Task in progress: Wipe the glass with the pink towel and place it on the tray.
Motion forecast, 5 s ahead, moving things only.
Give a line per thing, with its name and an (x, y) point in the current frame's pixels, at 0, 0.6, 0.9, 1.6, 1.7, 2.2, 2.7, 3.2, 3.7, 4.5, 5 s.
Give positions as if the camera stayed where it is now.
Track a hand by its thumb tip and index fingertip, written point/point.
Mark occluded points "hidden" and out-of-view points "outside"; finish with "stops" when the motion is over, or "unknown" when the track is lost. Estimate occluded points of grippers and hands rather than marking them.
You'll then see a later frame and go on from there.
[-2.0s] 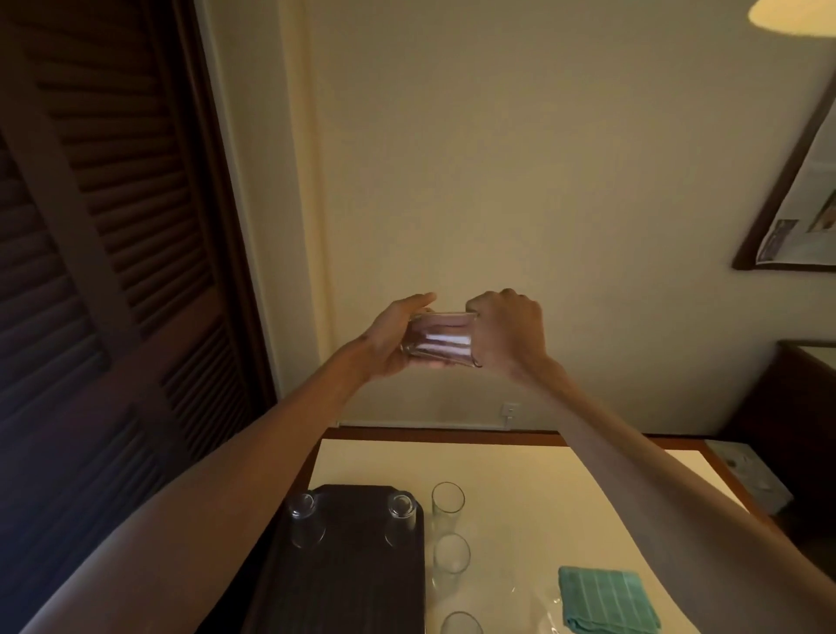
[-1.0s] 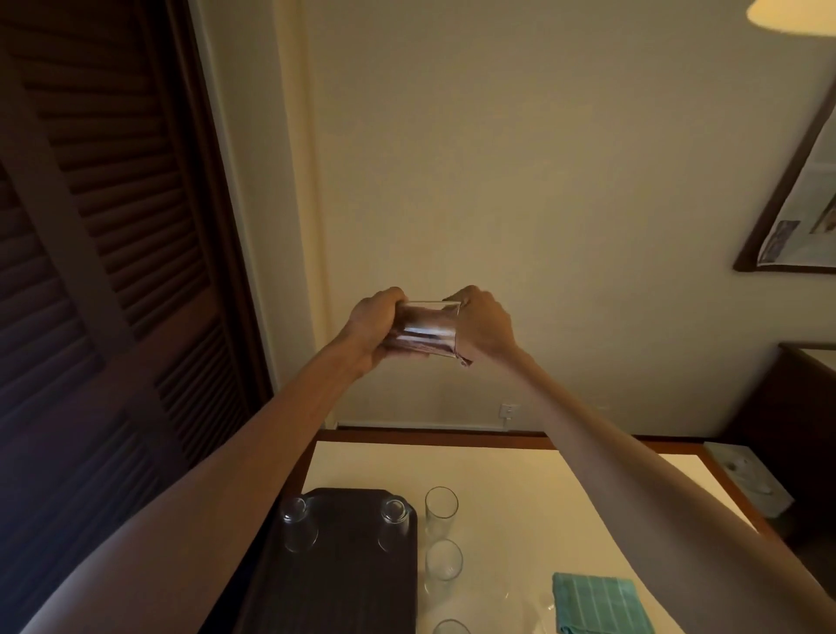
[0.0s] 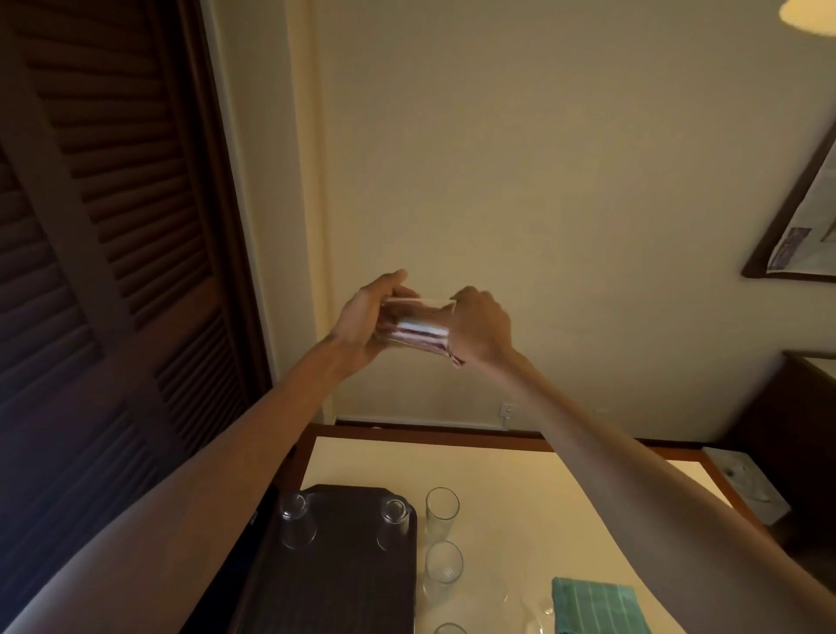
clear drinking glass: (415, 325) (407, 328) (408, 324) (399, 333) (393, 340) (384, 339) (377, 336) (379, 347) (309, 403) (262, 585) (263, 596)
pink towel: (428, 340) (417, 339) (419, 344) (415, 355) (407, 353) (402, 359) (397, 356) (401, 373) (392, 468) (372, 537) (384, 531)
left hand: (408, 279)/(418, 305) (403, 283)/(416, 308) (395, 281)/(397, 307) (392, 292)/(399, 306) (392, 300)/(403, 319) (383, 291)/(388, 308) (370, 289)/(377, 305) (377, 300)/(375, 310) (299, 359)/(303, 374) (285, 596)/(271, 557) (277, 620)/(269, 571)
right hand: (459, 332)/(454, 316) (458, 319)/(447, 320) (421, 334)/(427, 333) (408, 345)/(408, 361) (439, 347)/(432, 347) (401, 334)/(407, 356) (402, 340)/(399, 359) (399, 356)/(402, 384) (386, 441)/(375, 455) (355, 504)/(351, 533) (371, 506)/(360, 529)

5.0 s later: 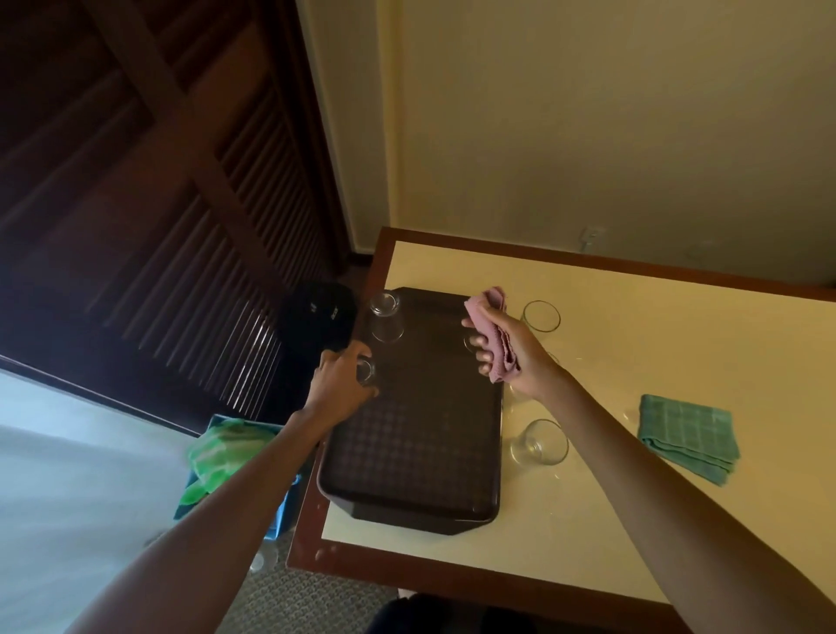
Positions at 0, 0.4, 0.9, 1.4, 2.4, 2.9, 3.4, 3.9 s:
clear drinking glass: (538, 322) (538, 322) (538, 322) (580, 291) (662, 198) (654, 188) (677, 164) (659, 149)
pink towel: (492, 335) (574, 312) (644, 325) (650, 325) (762, 164) (748, 141) (727, 182) (701, 188)
left hand: (381, 396)/(368, 357) (467, 312)/(464, 292) (575, 334)/(542, 293) (607, 293)/(587, 262) (706, 151)/(721, 169) (683, 142)/(710, 150) (690, 116)/(722, 140) (733, 75)/(653, 129)
right hand: (480, 309)/(464, 330) (583, 277)/(547, 300) (648, 304)/(637, 326) (669, 304)/(646, 306) (751, 143)/(694, 167) (754, 148)/(802, 83) (764, 147)/(705, 165) (748, 119)/(675, 146)

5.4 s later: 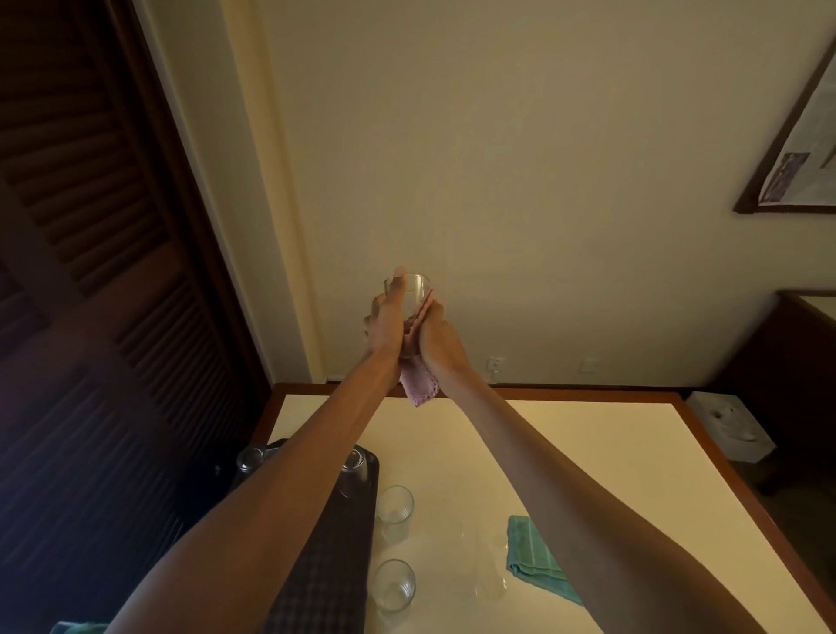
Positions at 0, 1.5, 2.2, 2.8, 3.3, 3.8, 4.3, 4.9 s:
clear drinking glass: (410, 310) (376, 290) (368, 284) (362, 290) (364, 283) (362, 286) stops
pink towel: (417, 361) (381, 331) (379, 316) (380, 292) (367, 274) (367, 339) (372, 308) (368, 296)
left hand: (404, 276)/(410, 301) (362, 243)/(384, 278) (338, 234)/(382, 272) (337, 256)/(381, 275) (340, 256)/(378, 273) (349, 242)/(369, 271) (345, 235)/(383, 272) (345, 239)/(381, 268)
right hand: (434, 299)/(400, 336) (401, 267)/(363, 302) (398, 254)/(358, 288) (393, 241)/(370, 274) (356, 268)/(357, 277) (386, 271)/(351, 321) (391, 243)/(355, 283) (380, 248)/(359, 278)

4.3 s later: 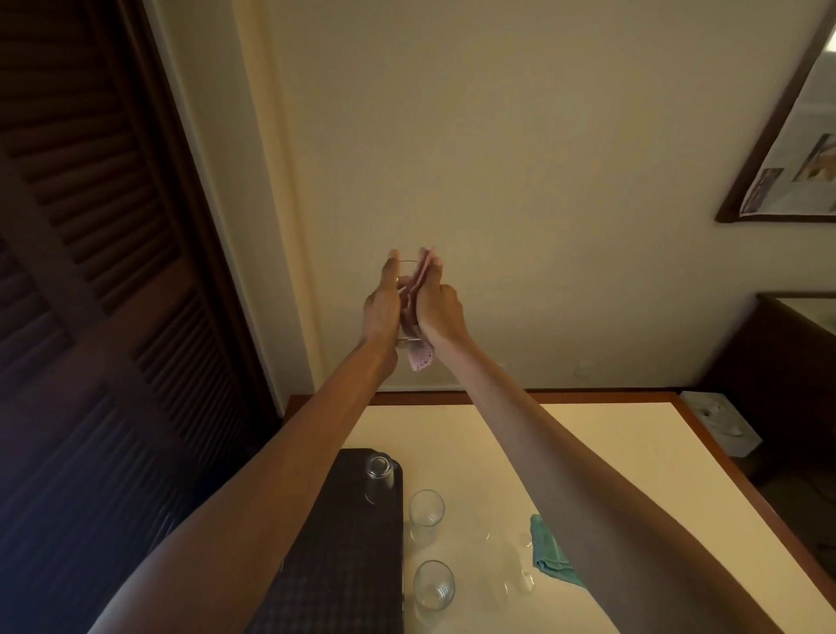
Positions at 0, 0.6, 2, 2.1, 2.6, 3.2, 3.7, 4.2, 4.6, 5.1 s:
clear drinking glass: (408, 301) (404, 301) (397, 312) (396, 312) (387, 316) (381, 316) (382, 318) (397, 326) (442, 360) (460, 450)
pink towel: (418, 320) (415, 309) (426, 322) (424, 321) (417, 321) (413, 327) (413, 334) (434, 362) (497, 398) (534, 450)
left hand: (396, 254)/(428, 287) (395, 258)/(424, 283) (374, 282)/(385, 315) (371, 282)/(384, 319) (365, 291)/(379, 323) (362, 285)/(374, 317) (361, 290)/(373, 318) (396, 304)/(383, 309) (435, 335)/(420, 341) (479, 448)/(456, 431)
right hand: (436, 260)/(401, 297) (428, 265)/(404, 292) (437, 276)/(422, 313) (438, 274)/(423, 308) (418, 282)/(415, 291) (419, 287)/(412, 300) (424, 287)/(406, 313) (430, 316)/(417, 338) (498, 354)/(487, 379) (532, 415)/(526, 433)

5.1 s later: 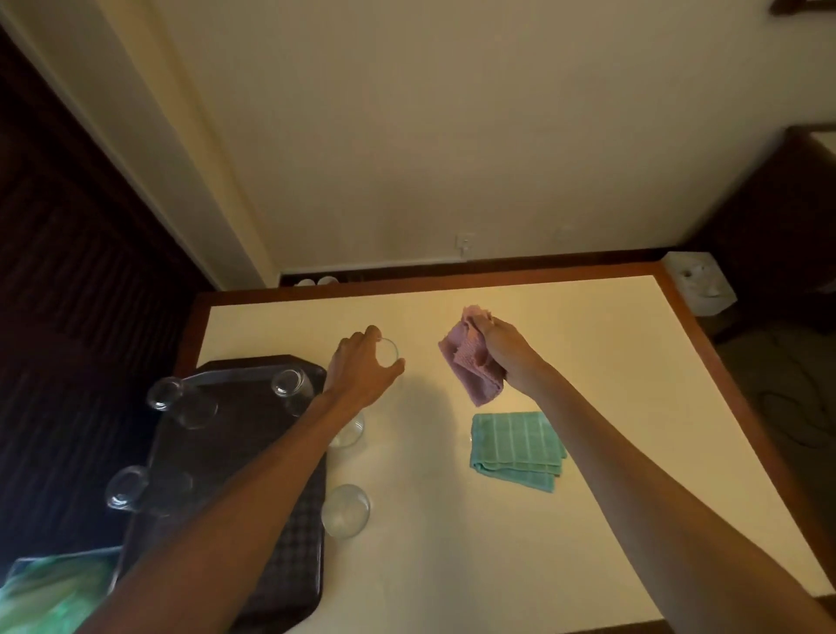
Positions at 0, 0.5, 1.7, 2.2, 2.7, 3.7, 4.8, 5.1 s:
clear drinking glass: (384, 357) (387, 373) (378, 381) (378, 381) (378, 381) (378, 365) (245, 266) (177, 273)
pink towel: (470, 357) (457, 349) (370, 303) (373, 304) (391, 327) (422, 346) (277, 283) (226, 275)
left hand: (404, 356)/(379, 335) (406, 387)/(381, 352) (340, 311)/(347, 276) (353, 316)/(352, 285) (372, 316)/(378, 304) (390, 391)/(373, 356) (206, 209)/(248, 249) (165, 206)/(219, 254)
right hand: (470, 314)/(462, 336) (458, 304)/(451, 338) (395, 317)/(389, 279) (389, 320)/(388, 281) (406, 344)/(415, 327) (416, 330)/(427, 364) (245, 252)/(286, 269) (281, 261)/(260, 260)

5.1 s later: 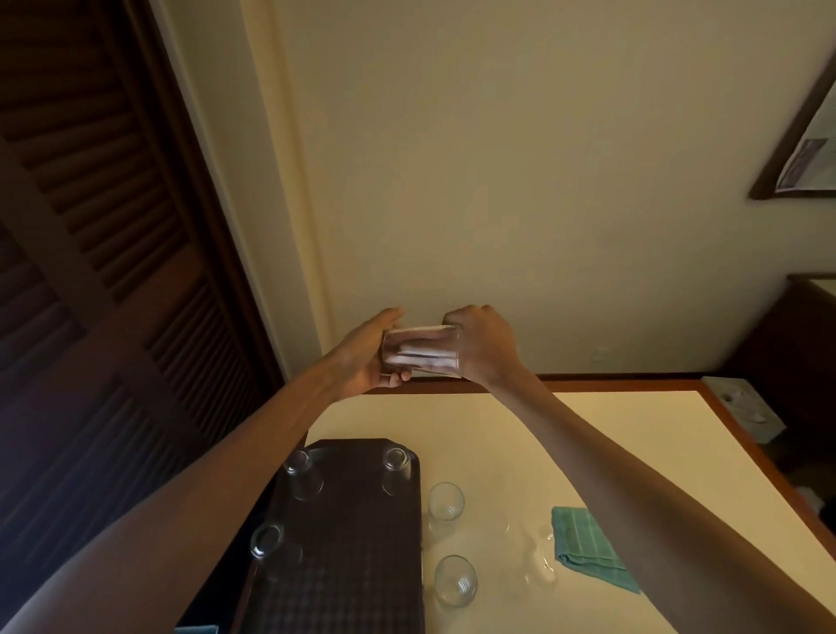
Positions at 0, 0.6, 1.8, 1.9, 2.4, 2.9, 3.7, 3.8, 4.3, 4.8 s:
clear drinking glass: (421, 352) (409, 354) (384, 339) (380, 338) (385, 338) (384, 335) (387, 342) (378, 348) (385, 349) (387, 354)
pink towel: (428, 357) (420, 366) (401, 354) (398, 352) (400, 356) (397, 345) (403, 358) (394, 352) (400, 360) (404, 371)
left hand: (402, 315)/(420, 345) (375, 314)/(388, 338) (359, 289)/(372, 315) (358, 289)/(373, 314) (361, 292)/(370, 321) (373, 291)/(379, 317) (373, 296)/(380, 318) (375, 299)/(387, 328) (372, 304)/(383, 328) (372, 306)/(374, 328)
right hand: (456, 351)/(460, 348) (402, 342)/(405, 372) (387, 346)/(397, 351) (405, 350)/(409, 347) (391, 349)/(399, 356) (414, 337)/(419, 324) (395, 350)/(407, 363) (433, 340)/(425, 337) (412, 355)/(415, 349) (381, 342)/(396, 374)

